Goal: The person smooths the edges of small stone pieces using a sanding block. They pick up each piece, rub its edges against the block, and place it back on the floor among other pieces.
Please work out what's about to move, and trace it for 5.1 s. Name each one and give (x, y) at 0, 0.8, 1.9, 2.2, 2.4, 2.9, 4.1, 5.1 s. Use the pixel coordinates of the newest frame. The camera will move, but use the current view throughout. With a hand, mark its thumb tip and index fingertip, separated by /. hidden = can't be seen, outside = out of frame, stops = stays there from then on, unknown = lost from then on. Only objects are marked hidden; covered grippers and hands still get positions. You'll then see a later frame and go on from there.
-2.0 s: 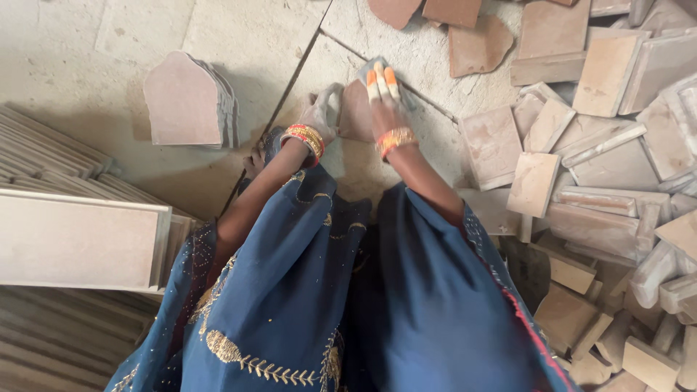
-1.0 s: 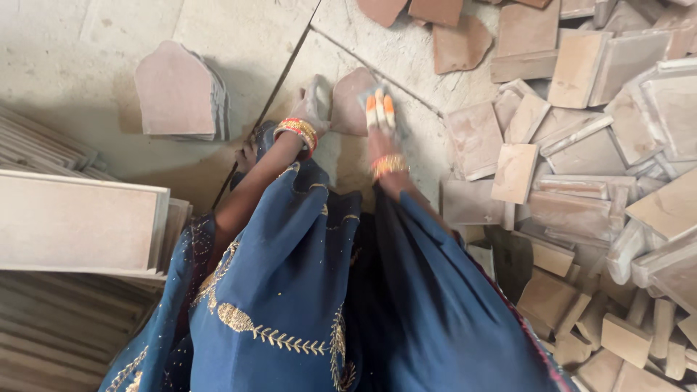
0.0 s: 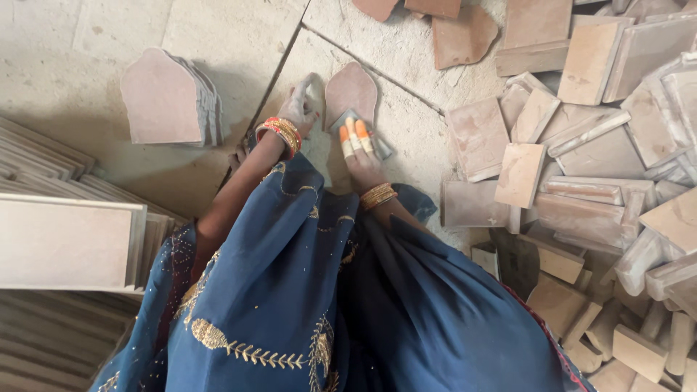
pale grey sanding block: (359, 134) (374, 99) (354, 100) (363, 79) (382, 96) (375, 94) (355, 106) (371, 115)
left hand: (318, 115)/(313, 72) (330, 132)/(311, 75) (328, 134)/(308, 77) (329, 134)/(309, 77) (329, 133)/(310, 77) (325, 119)/(310, 78) (311, 104)/(314, 88) (304, 104)/(305, 88)
right hand: (356, 153)/(351, 134) (366, 129)/(363, 114) (347, 122)/(341, 95) (353, 103)/(349, 79) (369, 122)/(369, 100) (360, 120)/(361, 103) (348, 129)/(344, 108) (361, 137)/(356, 117)

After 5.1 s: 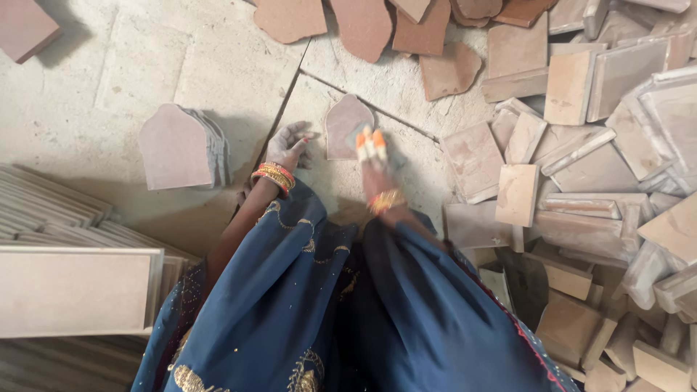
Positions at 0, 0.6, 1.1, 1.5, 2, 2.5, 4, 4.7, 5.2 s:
arch-shaped pink stone tile: (347, 126) (347, 126) (347, 126) (347, 126) (354, 125) (366, 145) (372, 149) (369, 153) (368, 154)
pale grey sanding block: (370, 145) (358, 136) (368, 109) (358, 167) (378, 117) (373, 149) (387, 136) (386, 166) (386, 165)
left hand: (306, 139)/(306, 124) (306, 140)/(308, 125) (304, 142)/(306, 127) (307, 141)/(308, 125) (356, 133)/(341, 128) (335, 153)/(335, 135) (344, 159)/(335, 156) (340, 163)/(338, 161) (341, 165)/(341, 161)
right hand: (362, 166)/(356, 147) (348, 153)/(345, 136) (361, 130)/(362, 118) (350, 188)/(347, 174) (384, 138)/(378, 118) (371, 178)/(376, 158) (382, 159)/(383, 142) (380, 162)/(385, 158) (378, 154)/(391, 149)

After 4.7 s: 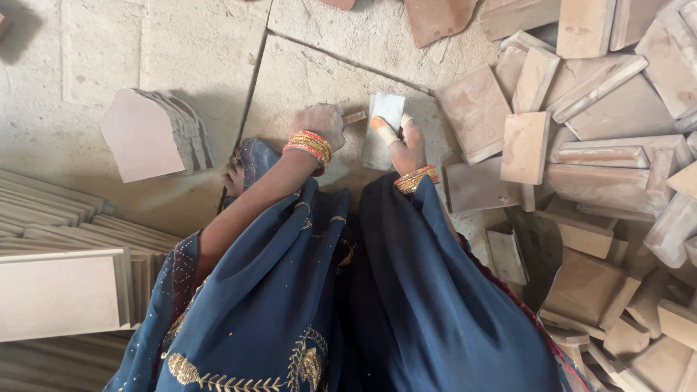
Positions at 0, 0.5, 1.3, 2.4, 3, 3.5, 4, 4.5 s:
pale grey sanding block: (383, 127) (384, 127) (393, 132) (386, 121) (377, 125) (375, 119) (372, 128) (366, 124)
right hand: (377, 124)/(383, 119) (374, 116)/(389, 107) (385, 123)/(396, 117) (381, 111)/(381, 109) (368, 115)/(389, 108) (371, 116)/(392, 102) (369, 123)/(390, 111) (363, 119)/(384, 108)

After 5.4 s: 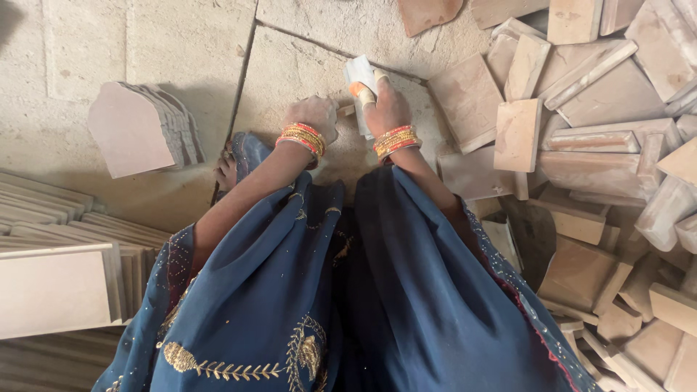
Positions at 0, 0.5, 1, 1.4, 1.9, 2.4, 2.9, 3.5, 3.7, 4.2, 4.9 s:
pale grey sanding block: (363, 93) (386, 124) (367, 99) (383, 124) (368, 95) (379, 128) (363, 92) (380, 122) (381, 118) (378, 111) (368, 114)
right hand: (362, 86)/(375, 70) (380, 113)/(393, 112) (371, 105)/(382, 91) (373, 118)/(387, 118) (374, 106)/(381, 93) (373, 124)/(384, 119) (368, 95)/(377, 72) (372, 115)/(380, 105) (371, 110)/(376, 98) (371, 104)/(382, 96) (361, 107)/(371, 93)

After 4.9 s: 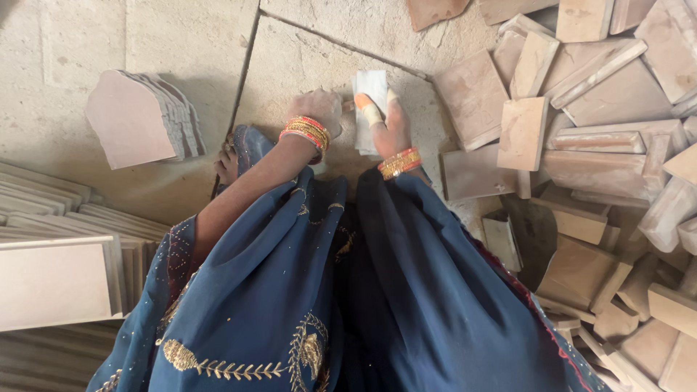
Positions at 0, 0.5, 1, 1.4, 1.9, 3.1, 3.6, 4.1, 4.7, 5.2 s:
pale grey sanding block: (370, 109) (365, 101) (359, 94) (357, 109) (368, 108) (372, 101) (370, 117) (381, 114) (376, 111) (380, 95)
right hand: (363, 101)/(374, 88) (363, 103)/(381, 83) (363, 114)/(376, 92) (363, 124)/(371, 118) (364, 107)/(379, 103) (372, 102)/(386, 85) (369, 120)/(386, 103) (371, 104)/(386, 100) (368, 104)/(377, 95) (369, 83)/(380, 80)

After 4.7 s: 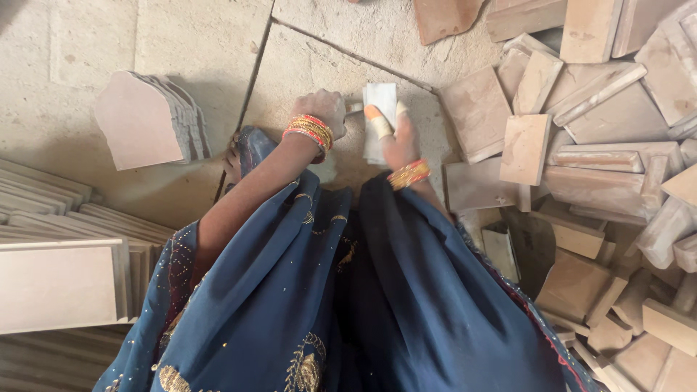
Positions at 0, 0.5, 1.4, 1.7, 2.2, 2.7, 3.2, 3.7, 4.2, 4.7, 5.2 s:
arch-shaped pink stone tile: (351, 108) (342, 112) (335, 99) (341, 100) (349, 90) (339, 86) (339, 97) (342, 105) (338, 102) (336, 103) (332, 96)
pale grey sanding block: (380, 120) (384, 104) (356, 75) (361, 93) (377, 107) (363, 83) (365, 84) (363, 89) (367, 104) (360, 86) (353, 91)
left hand: (336, 120)/(332, 116) (336, 121)/(331, 117) (316, 113)/(315, 109) (327, 114)/(326, 107) (333, 108)/(332, 100) (324, 106)/(323, 99) (325, 119)/(323, 107) (325, 118)/(325, 110) (322, 121)/(318, 110) (322, 119)/(319, 108) (319, 110)/(316, 102)
right hand: (372, 113)/(381, 104) (374, 92)/(385, 90) (350, 71)/(367, 59) (363, 105)/(376, 90) (374, 107)/(388, 95) (356, 78)/(368, 70) (363, 82)/(376, 74) (358, 82)/(368, 73) (362, 88)/(368, 88) (358, 83)/(369, 79) (337, 79)/(352, 87)

